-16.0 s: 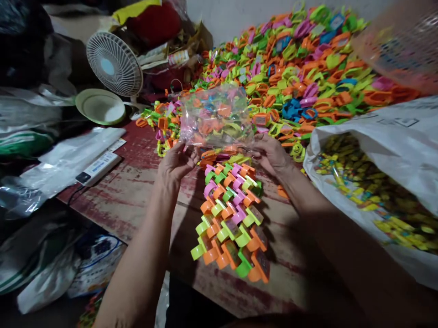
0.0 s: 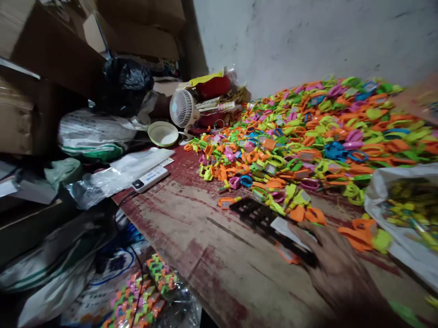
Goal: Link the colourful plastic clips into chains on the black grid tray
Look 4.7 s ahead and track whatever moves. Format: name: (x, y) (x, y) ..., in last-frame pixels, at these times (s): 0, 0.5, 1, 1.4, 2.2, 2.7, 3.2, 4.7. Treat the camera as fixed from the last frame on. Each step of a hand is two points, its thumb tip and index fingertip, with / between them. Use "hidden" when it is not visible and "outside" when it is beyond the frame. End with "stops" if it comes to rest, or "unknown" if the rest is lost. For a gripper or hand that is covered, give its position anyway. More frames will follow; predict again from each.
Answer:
black grid tray: (272, 230) (228, 257) (237, 276) (214, 245) (249, 280) (257, 290) (260, 296) (261, 288)
orange plastic clip: (287, 253) (287, 253) (280, 232) (276, 249) (298, 252) (273, 224) (265, 220) (230, 243)

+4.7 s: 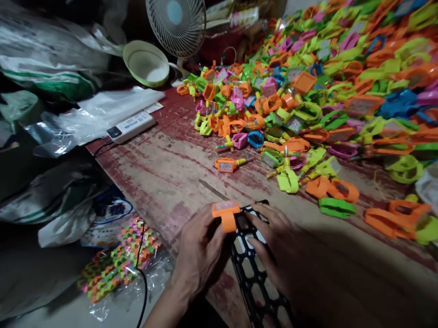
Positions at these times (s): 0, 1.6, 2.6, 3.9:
black grid tray: (259, 269) (260, 270) (267, 280) (257, 273)
yellow-green plastic clip: (287, 180) (287, 180) (277, 195) (241, 210)
left hand: (228, 221)/(235, 209) (223, 222)/(229, 228) (226, 222)/(228, 226) (229, 222)/(231, 230)
right hand: (246, 241)/(244, 218) (252, 235)/(244, 217) (258, 203)/(255, 207) (244, 217)/(237, 222)

